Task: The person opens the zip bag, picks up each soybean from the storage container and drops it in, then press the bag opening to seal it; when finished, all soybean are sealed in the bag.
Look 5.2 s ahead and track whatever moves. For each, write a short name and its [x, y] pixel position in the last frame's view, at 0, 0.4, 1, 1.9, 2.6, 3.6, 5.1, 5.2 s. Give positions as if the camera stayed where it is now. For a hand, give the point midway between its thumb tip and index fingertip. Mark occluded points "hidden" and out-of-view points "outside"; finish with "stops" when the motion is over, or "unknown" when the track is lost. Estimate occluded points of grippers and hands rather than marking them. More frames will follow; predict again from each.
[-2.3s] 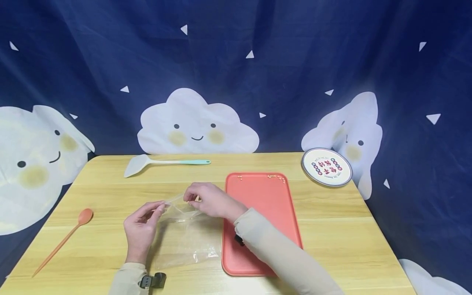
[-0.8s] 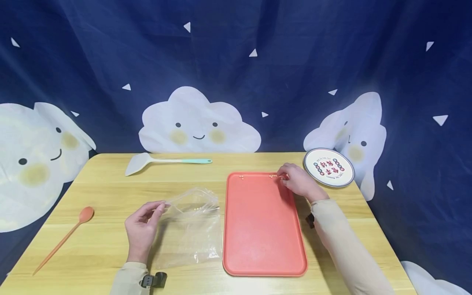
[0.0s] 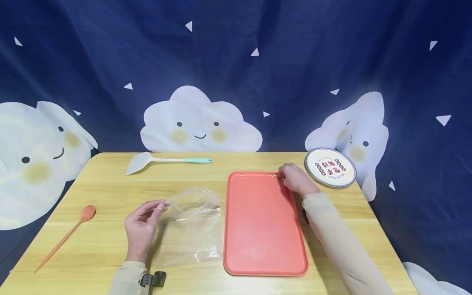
small yellow soybean: hidden hidden [280, 175] [245, 176] [194, 196] hidden hidden hidden
right hand: [281, 178] [283, 180] [280, 177] [243, 179] [194, 198] [219, 185] [285, 179] [285, 179]

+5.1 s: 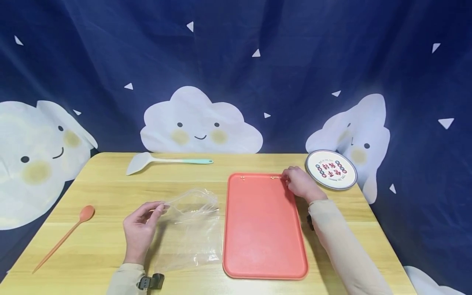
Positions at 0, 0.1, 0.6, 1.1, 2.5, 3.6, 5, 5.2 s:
small yellow soybean: hidden hidden hidden [280, 177] [217, 184] [205, 193] hidden hidden
right hand: [285, 181] [285, 181] [286, 181] [279, 180] [216, 188] [204, 195] [285, 181] [284, 181]

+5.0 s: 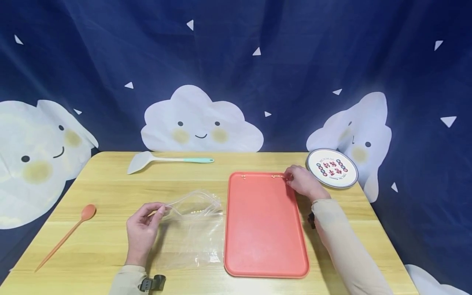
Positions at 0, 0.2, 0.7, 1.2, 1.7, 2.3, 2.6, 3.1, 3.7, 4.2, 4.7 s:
small yellow soybean: hidden hidden hidden hidden hidden [279, 174] [270, 175] [242, 182] [204, 198] [193, 205] hidden
right hand: [286, 180] [285, 179] [286, 180] [285, 181] [284, 181] [277, 178] [268, 178] [240, 185] [202, 201] [192, 208] [215, 195]

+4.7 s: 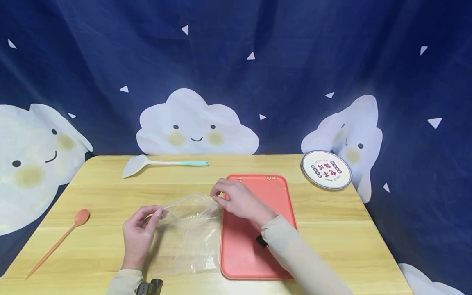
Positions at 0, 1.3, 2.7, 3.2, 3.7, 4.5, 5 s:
small yellow soybean: [277, 179] hidden [276, 182] [261, 182] [236, 185] [195, 200] [192, 206]
right hand: [211, 198] [280, 187] [274, 184] [259, 184] [235, 187] [193, 204] [190, 208]

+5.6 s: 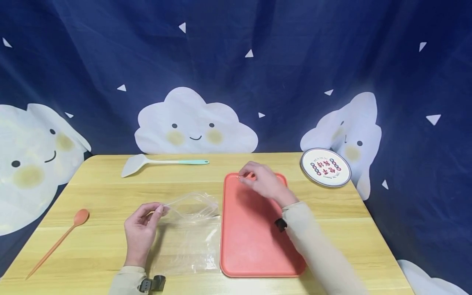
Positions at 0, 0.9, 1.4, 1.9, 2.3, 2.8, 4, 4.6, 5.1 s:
small yellow soybean: hidden hidden hidden hidden [268, 175] [259, 175] [204, 197] [192, 207] hidden
right hand: [237, 179] [269, 180] [271, 179] [271, 178] [268, 176] [257, 177] [202, 198] [190, 208] [222, 188]

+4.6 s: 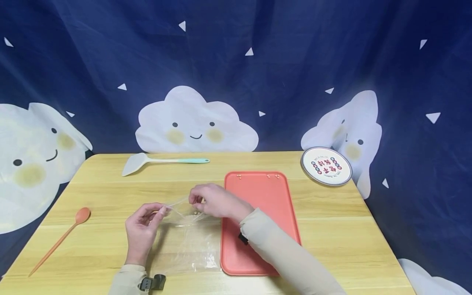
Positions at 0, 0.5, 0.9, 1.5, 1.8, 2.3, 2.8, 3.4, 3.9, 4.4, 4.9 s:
small yellow soybean: [270, 176] [270, 176] hidden hidden hidden hidden [271, 176] [265, 179] [248, 185] [220, 193] [192, 205]
right hand: [191, 206] [222, 186] [254, 179] [270, 180] [268, 179] [268, 177] [270, 178] [265, 180] [248, 187] [221, 195] [192, 207]

